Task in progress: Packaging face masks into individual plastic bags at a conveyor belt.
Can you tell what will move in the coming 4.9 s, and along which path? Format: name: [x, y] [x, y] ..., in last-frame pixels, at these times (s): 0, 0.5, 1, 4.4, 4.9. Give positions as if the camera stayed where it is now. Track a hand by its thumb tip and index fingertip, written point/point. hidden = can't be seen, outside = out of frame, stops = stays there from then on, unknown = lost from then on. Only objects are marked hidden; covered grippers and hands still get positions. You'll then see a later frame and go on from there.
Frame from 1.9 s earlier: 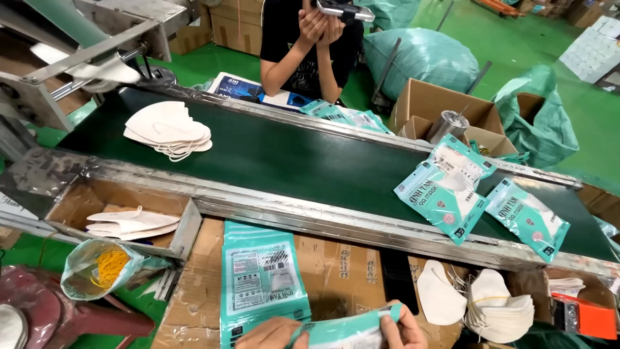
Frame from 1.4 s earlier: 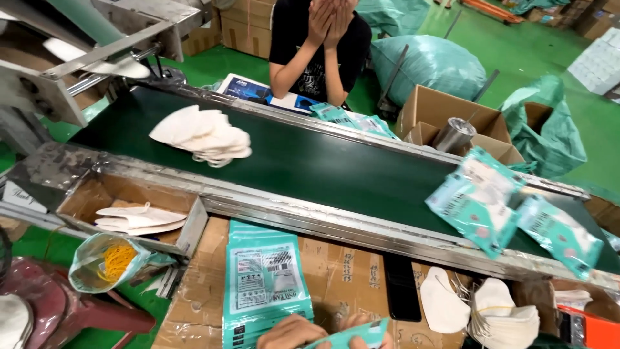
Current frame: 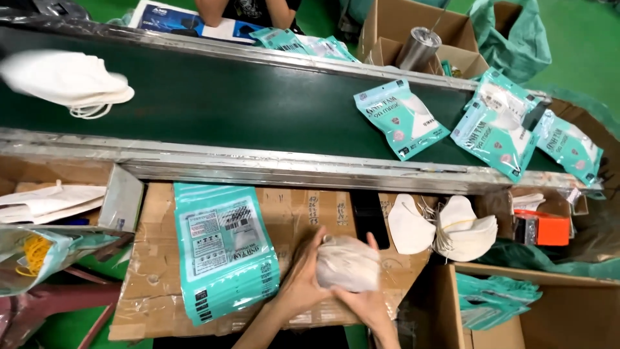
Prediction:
teal plastic mask bag: [225, 248] [224, 237] [214, 232] [396, 128] [396, 128]
stack of white masks: [347, 264] [345, 249] [234, 298] hidden hidden
stack of white masks: [77, 82] [77, 82] [77, 82] [175, 84] [343, 246]
left hand: [342, 292]/[317, 225] [244, 278]/[247, 264] [236, 285]/[239, 261] [199, 101]/[198, 79] [333, 280]/[338, 246]
right hand: [331, 282]/[365, 235] [366, 252]/[367, 238] [268, 270]/[267, 255] [295, 203]/[304, 176] [360, 252]/[370, 231]

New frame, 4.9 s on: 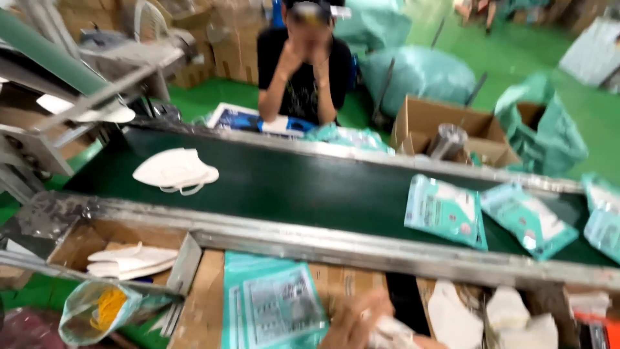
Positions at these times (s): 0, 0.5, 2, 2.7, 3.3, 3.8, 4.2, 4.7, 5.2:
teal plastic mask bag: [278, 305] [278, 305] [278, 305] [260, 322] [267, 307] [246, 293] [313, 326] [334, 348] outside
stack of white masks: [389, 335] outside outside outside outside [299, 336] [312, 337] [333, 339] hidden
left hand: outside/[388, 332] outside/[383, 340] outside/[365, 329] outside outside [286, 341]/[280, 326] outside [290, 343]/[294, 323] outside/[297, 345]
right hand: [405, 347]/[415, 322] outside/[438, 339] outside/[416, 343] outside [321, 340]/[327, 329] outside/[317, 346] outside/[348, 342] [380, 332]/[381, 316] [363, 347]/[366, 348]

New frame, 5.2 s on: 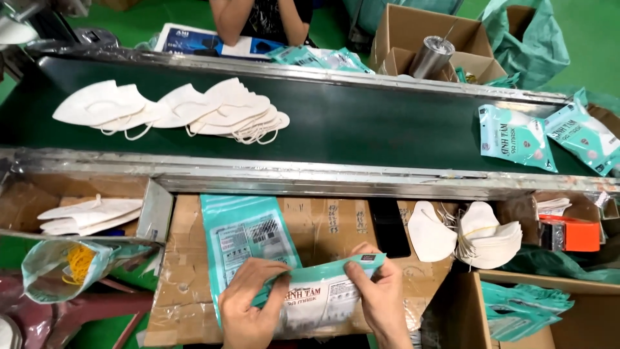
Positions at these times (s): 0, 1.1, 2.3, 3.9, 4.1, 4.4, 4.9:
teal plastic mask bag: [325, 296] [522, 135] stops
teal plastic mask bag: [248, 244] [248, 244] [269, 243] [293, 245] [301, 274] [311, 283] [311, 300]
stack of white masks: [228, 110] [373, 229] [389, 266] [303, 242] hidden hidden hidden
left hand: [287, 279]/[284, 272] [361, 256]/[381, 234] [288, 295]/[294, 278] unknown
right hand: [349, 267]/[352, 268] [380, 249]/[383, 216] [406, 266]/[399, 255] [329, 268]/[327, 256] [335, 288]/[337, 272] [353, 268]/[365, 244] [342, 282]/[344, 279]

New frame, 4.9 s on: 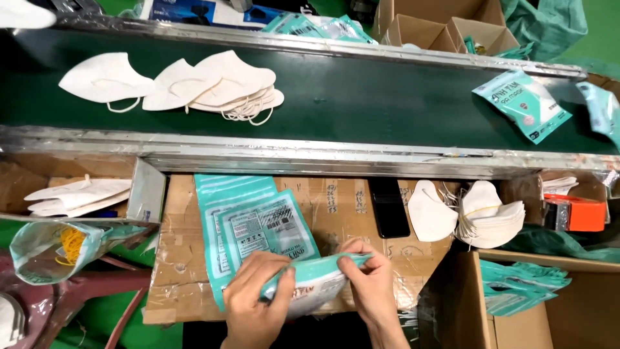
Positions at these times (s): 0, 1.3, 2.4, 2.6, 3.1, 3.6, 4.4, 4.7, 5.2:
teal plastic mask bag: [310, 283] [436, 109] stops
teal plastic mask bag: [262, 233] [262, 233] [258, 229] [257, 231] [248, 229] [270, 214] [305, 252] [324, 274] [330, 286]
stack of white masks: [218, 86] [401, 247] [396, 255] [391, 256] [294, 275] [303, 276] hidden hidden hidden
left hand: [290, 269]/[289, 267] [380, 279]/[354, 201] [270, 267]/[279, 243] [266, 262]/[270, 248] [259, 257]/[263, 246] [265, 253]/[243, 230] [323, 293]/[320, 272] [287, 273]/[287, 262] [303, 277]/[303, 267]
right hand: [340, 261]/[343, 259] [390, 266]/[409, 222] [412, 255]/[413, 241] [409, 250]/[408, 232] [301, 253]/[300, 247] [316, 242]/[320, 224] [336, 274]/[338, 257] [378, 254]/[387, 235] [360, 259]/[361, 260]

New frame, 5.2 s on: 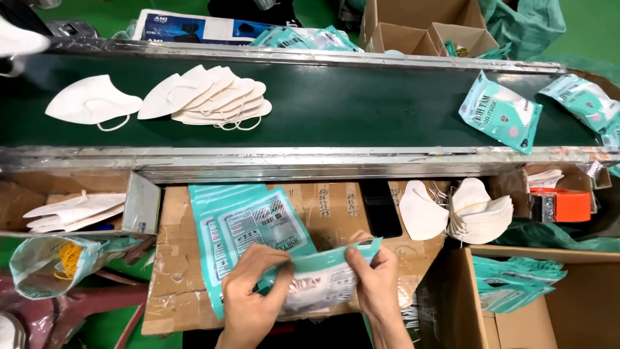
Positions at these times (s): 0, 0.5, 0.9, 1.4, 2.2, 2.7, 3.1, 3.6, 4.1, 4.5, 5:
teal plastic mask bag: [320, 281] [396, 125] [407, 116] stops
teal plastic mask bag: [260, 231] [260, 231] [260, 231] [260, 231] [254, 238] [250, 233] [304, 201] [262, 223] [321, 261] [324, 286] [323, 279]
stack of white masks: [208, 98] [199, 95] [358, 194] [384, 251] [320, 272] [297, 274] [312, 262] [285, 230] hidden hidden hidden
left hand: [291, 269]/[290, 260] [241, 132]/[226, 83] [358, 222]/[362, 192] [371, 279]/[355, 211] [269, 281]/[280, 262] [267, 261]/[271, 252] [282, 268]/[263, 254] [295, 271]/[286, 251] [312, 272]/[309, 251] [279, 266]/[276, 258] [302, 278]/[302, 270]
right hand: [346, 253]/[347, 255] [375, 159]/[390, 142] [377, 222]/[390, 186] [371, 269]/[393, 234] [347, 258]/[346, 243] [311, 253]/[310, 244] [326, 244]/[331, 229] [311, 266]/[309, 256] [330, 272]/[329, 259] [366, 241]/[364, 238] [337, 262]/[338, 258]

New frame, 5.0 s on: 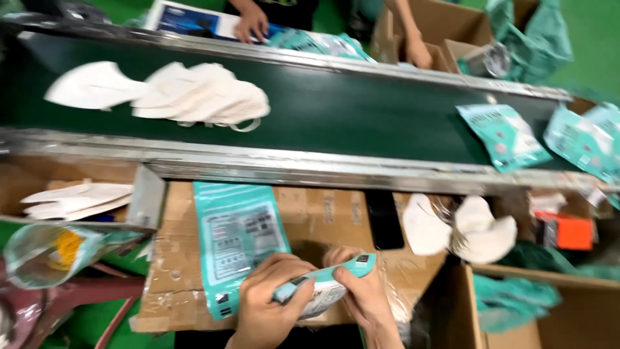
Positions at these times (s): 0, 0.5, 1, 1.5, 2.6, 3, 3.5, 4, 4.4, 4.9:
teal plastic mask bag: [325, 285] [413, 130] stops
teal plastic mask bag: [240, 244] [240, 244] [240, 244] [240, 244] [236, 236] [239, 244] [259, 222] [291, 231] [287, 300] [322, 311]
stack of white masks: [201, 95] [207, 100] [387, 254] [379, 267] [272, 302] [275, 290] [285, 279] [298, 240] hidden hidden
left hand: [311, 280]/[311, 273] [238, 118]/[239, 101] [365, 284]/[347, 215] [364, 276]/[355, 233] [253, 300]/[262, 277] [248, 266]/[253, 254] [270, 274]/[256, 255] [309, 305]/[305, 279] [278, 310]/[277, 289] [272, 304]/[273, 297]
right hand: [343, 267]/[344, 265] [364, 201]/[374, 180] [378, 269]/[391, 240] [374, 279]/[393, 243] [298, 275]/[289, 262] [294, 271]/[294, 262] [302, 259]/[310, 240] [321, 268]/[321, 252] [316, 300]/[324, 277] [362, 274]/[363, 272]

